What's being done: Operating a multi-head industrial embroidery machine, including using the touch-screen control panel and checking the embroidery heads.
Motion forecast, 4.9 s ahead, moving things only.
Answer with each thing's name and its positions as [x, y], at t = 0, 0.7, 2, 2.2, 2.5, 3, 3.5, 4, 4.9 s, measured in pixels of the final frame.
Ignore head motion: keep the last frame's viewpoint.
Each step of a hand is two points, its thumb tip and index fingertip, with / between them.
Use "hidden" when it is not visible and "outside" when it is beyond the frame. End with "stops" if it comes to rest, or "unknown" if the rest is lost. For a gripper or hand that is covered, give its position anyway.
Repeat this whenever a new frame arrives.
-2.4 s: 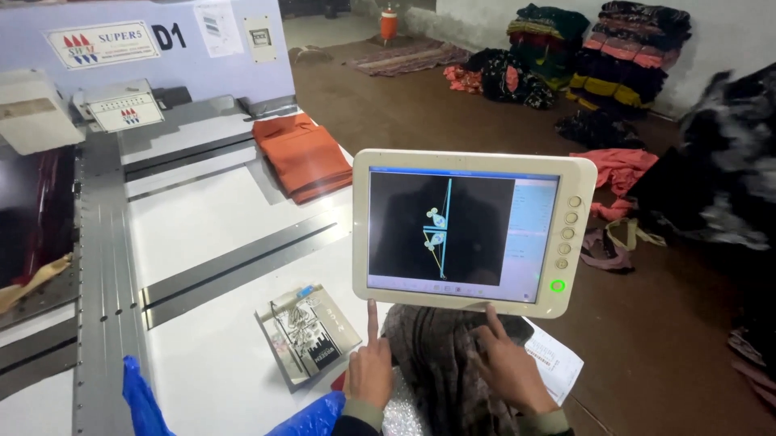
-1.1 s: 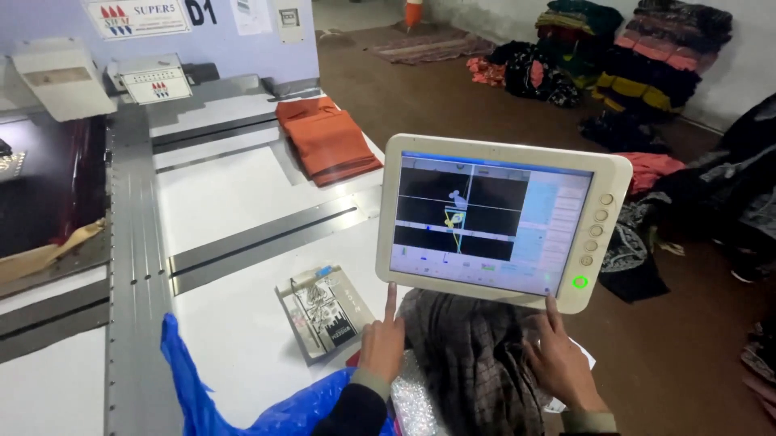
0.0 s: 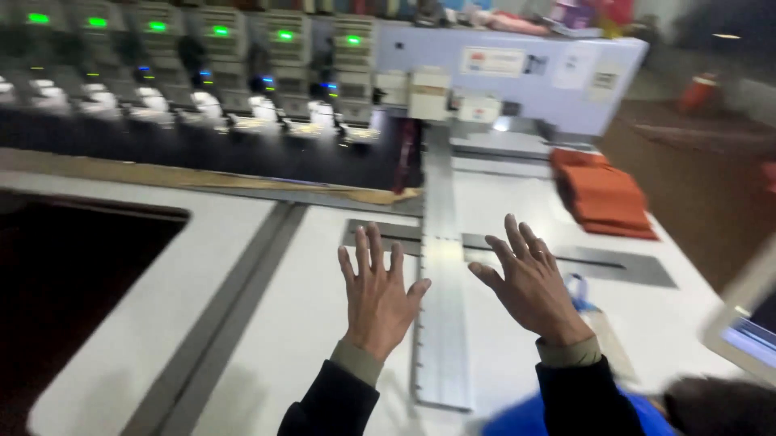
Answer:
left hand: [432, 279]/[397, 248] [171, 262]/[151, 232] [166, 166]/[173, 158] [202, 155]/[210, 152] [252, 142]/[258, 145] [290, 124]/[289, 119] [291, 123]/[292, 122] [290, 113]/[290, 111] [343, 126]/[345, 125]
right hand: [469, 264]/[487, 242] [219, 246]/[239, 220] [168, 151]/[190, 141] [214, 154]/[233, 149] [266, 156]/[270, 155] [300, 138]/[302, 140] [300, 138]/[301, 140] [300, 136]/[301, 139] [338, 145]/[340, 149]

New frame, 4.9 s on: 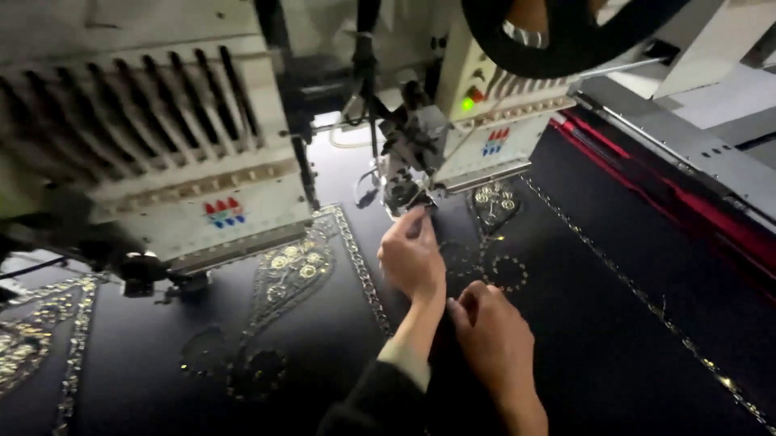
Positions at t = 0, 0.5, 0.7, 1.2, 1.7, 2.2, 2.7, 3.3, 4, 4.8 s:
left hand: [424, 217]/[423, 208] [440, 198]/[431, 195] [435, 200]/[434, 198] [467, 194]/[473, 197] [374, 285]/[388, 286] outside/[91, 431] [77, 319]/[56, 296] [75, 324]/[81, 321] outside outside
right hand: [451, 304]/[463, 316] [460, 305]/[464, 313] [464, 306]/[466, 314] [483, 311]/[478, 319] [421, 309]/[420, 308] outside/[155, 393] [167, 398]/[169, 378] [175, 386]/[185, 367] outside/[99, 415] [25, 431]/[41, 416]

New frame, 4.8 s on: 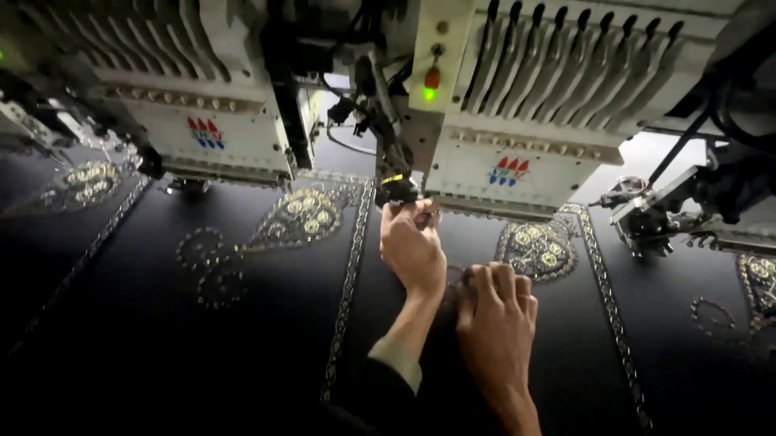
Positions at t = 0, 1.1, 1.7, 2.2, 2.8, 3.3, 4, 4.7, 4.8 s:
left hand: [435, 214]/[426, 202] [378, 209]/[373, 204] [325, 204]/[315, 195] [323, 227]/[334, 224] [322, 178]/[326, 176] [269, 256]/[277, 242] [336, 221]/[346, 228] [348, 228]/[350, 231] [339, 216]/[347, 225]
right hand: [463, 290]/[465, 285] [475, 296]/[480, 276] [385, 319]/[396, 320] [417, 315]/[424, 312] [412, 309]/[417, 301] [296, 314]/[302, 308] [361, 319]/[363, 314] [372, 301]/[372, 296] [367, 303]/[367, 300]

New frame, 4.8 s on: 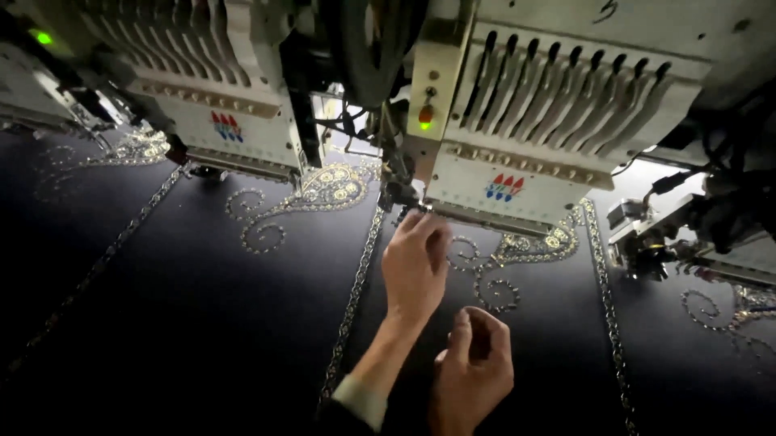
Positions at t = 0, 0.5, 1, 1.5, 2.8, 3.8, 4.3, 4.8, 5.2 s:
left hand: [439, 231]/[448, 241] [430, 228]/[435, 228] [292, 219]/[289, 204] [327, 196]/[327, 186] [306, 207]/[314, 223] outside outside outside outside
right hand: [465, 315]/[463, 312] [464, 316]/[461, 315] [373, 336]/[376, 328] [379, 325]/[381, 309] [367, 330]/[366, 314] outside outside outside outside

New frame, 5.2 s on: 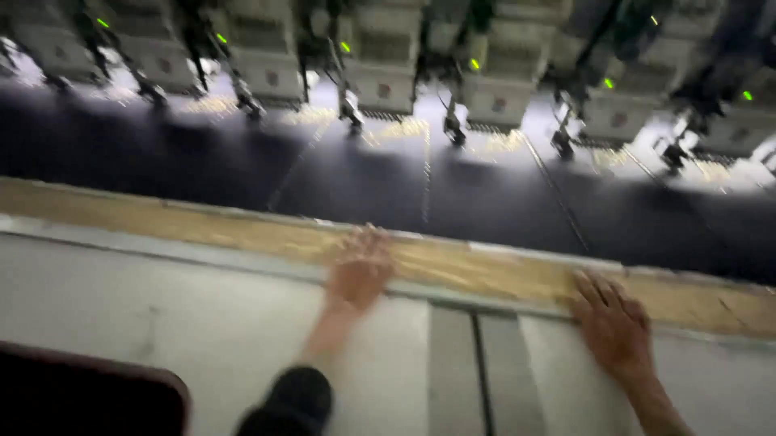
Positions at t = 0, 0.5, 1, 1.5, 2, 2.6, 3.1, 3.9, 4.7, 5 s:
left hand: [389, 259]/[381, 231] [468, 301]/[449, 264] [432, 295]/[432, 259] [416, 162]/[415, 154] [417, 158]/[422, 153] [428, 137]/[428, 140] [340, 152]/[341, 149] [359, 154]/[362, 149] [264, 150]/[264, 141] [305, 146]/[300, 144]
right hand: [573, 297]/[575, 274] [561, 363]/[562, 332] [430, 269]/[447, 248] [408, 232]/[431, 200] [409, 237]/[432, 203] [417, 242]/[435, 210] [382, 215]/[400, 191] [381, 193]/[403, 183] [349, 207]/[363, 187] [302, 178]/[325, 167]

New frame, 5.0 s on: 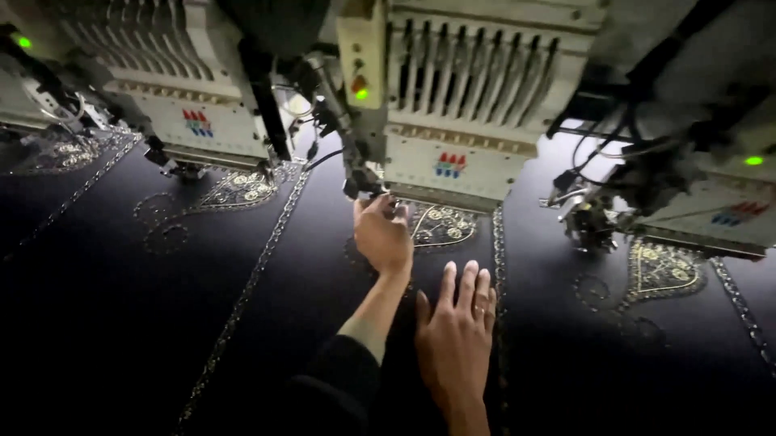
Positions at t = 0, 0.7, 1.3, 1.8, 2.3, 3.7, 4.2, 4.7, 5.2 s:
left hand: [405, 205]/[396, 199] [415, 211]/[423, 212] [256, 242]/[268, 240] [267, 197]/[265, 181] [275, 190]/[275, 188] outside outside outside outside
right hand: [422, 297]/[455, 267] [432, 303]/[463, 270] [282, 312]/[309, 269] [264, 299]/[296, 252] [277, 311]/[301, 260] [251, 375]/[275, 318] outside/[253, 375] outside outside

